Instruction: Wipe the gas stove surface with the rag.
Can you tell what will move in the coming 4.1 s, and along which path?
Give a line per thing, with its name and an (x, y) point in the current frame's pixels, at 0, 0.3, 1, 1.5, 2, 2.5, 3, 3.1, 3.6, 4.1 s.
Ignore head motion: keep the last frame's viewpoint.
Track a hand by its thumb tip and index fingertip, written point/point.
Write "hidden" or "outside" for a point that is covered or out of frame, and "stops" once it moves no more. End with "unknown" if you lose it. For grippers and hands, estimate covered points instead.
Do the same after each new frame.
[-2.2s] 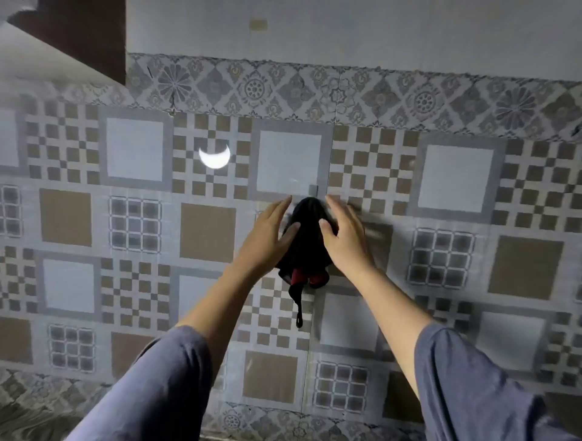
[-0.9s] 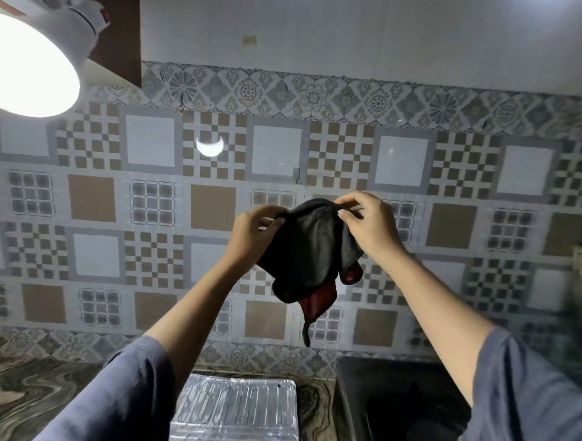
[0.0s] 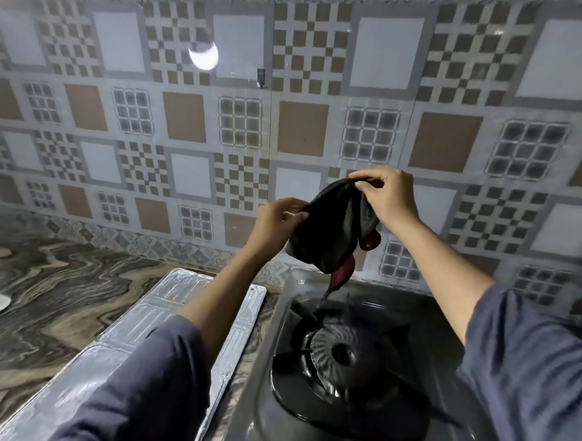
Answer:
black and red rag: (335, 229) (340, 240) (294, 290) (304, 281) (335, 284) (381, 293) (373, 292) (374, 291) (442, 310) (485, 319)
left hand: (305, 212)/(309, 204) (314, 236)/(319, 230) (281, 304)/(285, 293) (281, 305)/(287, 292) (289, 294)/(291, 283) (305, 278)/(301, 267) (334, 276)/(334, 276) (338, 278)/(340, 277) (391, 293)/(389, 289) (426, 299)/(423, 291)
right hand: (357, 180)/(350, 173) (351, 201)/(343, 195) (286, 284)/(278, 273) (299, 277)/(291, 264) (332, 282)/(324, 269) (374, 285)/(371, 276) (369, 285)/(364, 273) (371, 286)/(365, 275) (436, 299)/(428, 288) (476, 308)/(468, 294)

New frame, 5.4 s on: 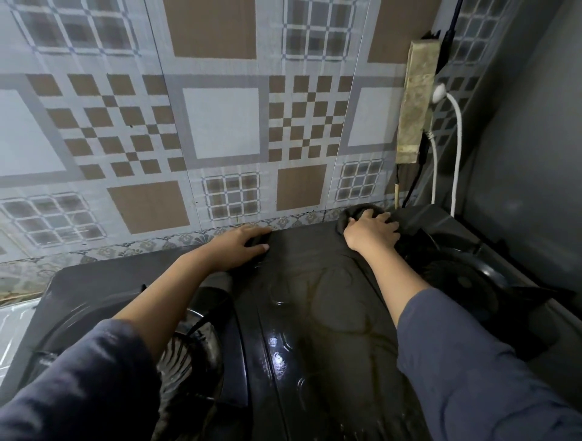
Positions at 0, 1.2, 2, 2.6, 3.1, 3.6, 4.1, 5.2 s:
black and red rag: (360, 225) (338, 239) (296, 275) (283, 298) (341, 282) (344, 325) (318, 373) (407, 408)
left hand: (268, 246)/(271, 226) (255, 256)/(254, 231) (241, 268)/(244, 239) (236, 270)/(238, 242) (269, 276)/(270, 247) (285, 301)/(291, 268) (283, 299)/(288, 269) (312, 355)/(317, 312)
right hand: (354, 219)/(375, 209) (329, 234)/(352, 222) (273, 267)/(288, 247) (282, 302)/(268, 277) (331, 281)/(338, 258) (327, 316)/(341, 291) (313, 372)/(299, 335) (383, 401)/(406, 362)

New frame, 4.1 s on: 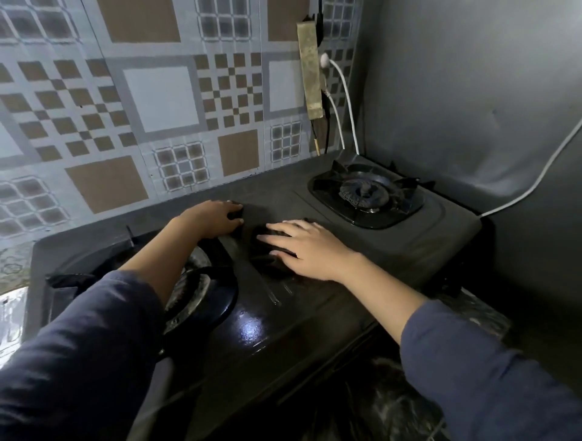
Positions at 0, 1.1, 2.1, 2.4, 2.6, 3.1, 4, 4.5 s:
black and red rag: (276, 251) (336, 253) (309, 310) (354, 278) (386, 262) (431, 233) (429, 248) (393, 274)
left hand: (242, 220)/(242, 203) (270, 243)/(269, 222) (268, 242)/(268, 220) (293, 243)/(289, 223) (309, 242)/(305, 223) (316, 240)/(310, 222) (323, 272)/(323, 246) (320, 324)/(317, 282)
right hand: (273, 248)/(258, 232) (319, 249)/(331, 229) (312, 313)/(293, 289) (359, 281)/(342, 261) (387, 266)/(371, 246) (431, 232)/(420, 219) (427, 243)/(431, 234) (388, 271)/(397, 259)

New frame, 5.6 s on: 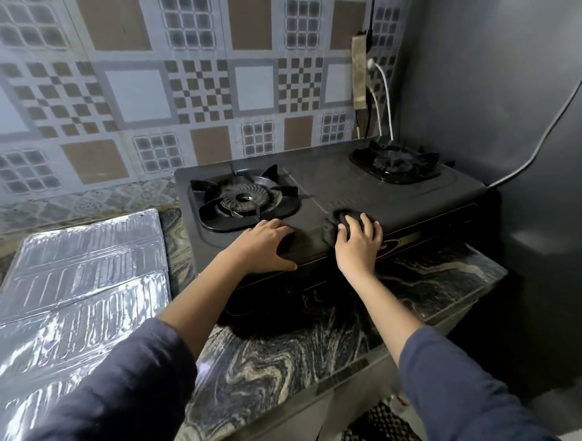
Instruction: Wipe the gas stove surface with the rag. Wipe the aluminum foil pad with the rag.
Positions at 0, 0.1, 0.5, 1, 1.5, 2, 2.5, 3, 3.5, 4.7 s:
black and red rag: (346, 228) (342, 230) (317, 238) (271, 251) (246, 256) (211, 268) (250, 267) (270, 255) (193, 243) (131, 225)
left hand: (298, 265)/(294, 225) (293, 266)/(289, 226) (253, 279)/(254, 236) (212, 278)/(217, 243) (201, 248)/(203, 230) (197, 243)/(202, 226) (199, 243)/(199, 225) (209, 258)/(201, 237) (168, 268)/(166, 247) (16, 298)/(1, 285)
right hand: (343, 224)/(348, 216) (339, 226)/(345, 218) (311, 235)/(317, 225) (265, 250)/(270, 237) (233, 252)/(245, 243) (194, 278)/(208, 257) (242, 280)/(242, 254) (261, 254)/(257, 240) (182, 233)/(182, 221) (121, 218)/(129, 214)

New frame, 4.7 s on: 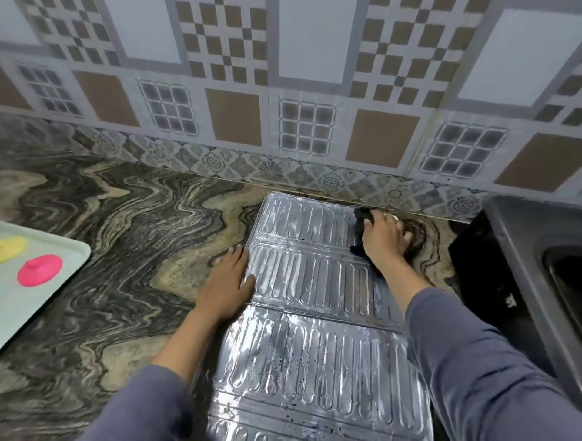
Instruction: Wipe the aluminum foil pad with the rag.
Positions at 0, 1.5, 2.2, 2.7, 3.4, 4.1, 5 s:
black and red rag: (373, 231) (347, 216) (295, 208) (266, 216) (359, 236) (267, 232) (330, 262)
right hand: (369, 219)/(374, 214) (339, 215)/(345, 205) (288, 214)/(293, 199) (270, 225)/(264, 210) (348, 240)/(361, 227) (264, 243)/(259, 226) (317, 271)/(326, 251)

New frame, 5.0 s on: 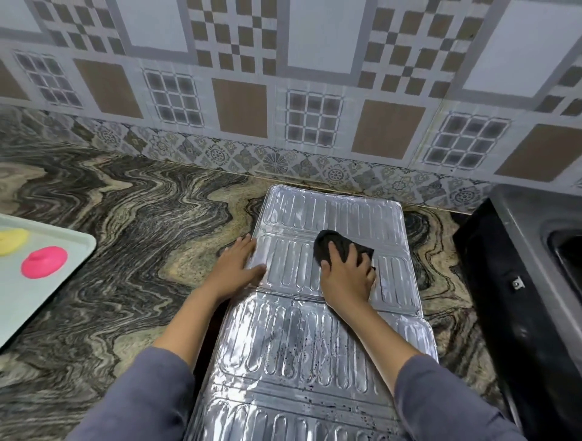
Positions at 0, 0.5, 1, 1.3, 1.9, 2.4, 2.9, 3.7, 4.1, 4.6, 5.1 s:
black and red rag: (338, 252) (295, 241) (319, 261) (364, 264) (368, 262) (278, 256) (345, 264) (271, 321) (263, 338) (254, 324) (380, 329)
left hand: (268, 265)/(256, 237) (254, 285)/(243, 258) (252, 287)/(241, 259) (253, 286)/(241, 260) (230, 369)/(221, 322) (222, 371)/(218, 326) (225, 366)/(219, 326) (232, 368)/(223, 328) (227, 394)/(220, 346) (226, 395)/(224, 350) (226, 397)/(225, 351)
right hand: (326, 260)/(333, 241) (284, 250)/(285, 231) (326, 275)/(315, 255) (362, 277)/(359, 255) (366, 274)/(365, 254) (277, 267)/(271, 248) (347, 278)/(340, 257) (282, 331)/(273, 300) (248, 355)/(248, 317) (245, 346)/(241, 318) (371, 343)/(370, 316)

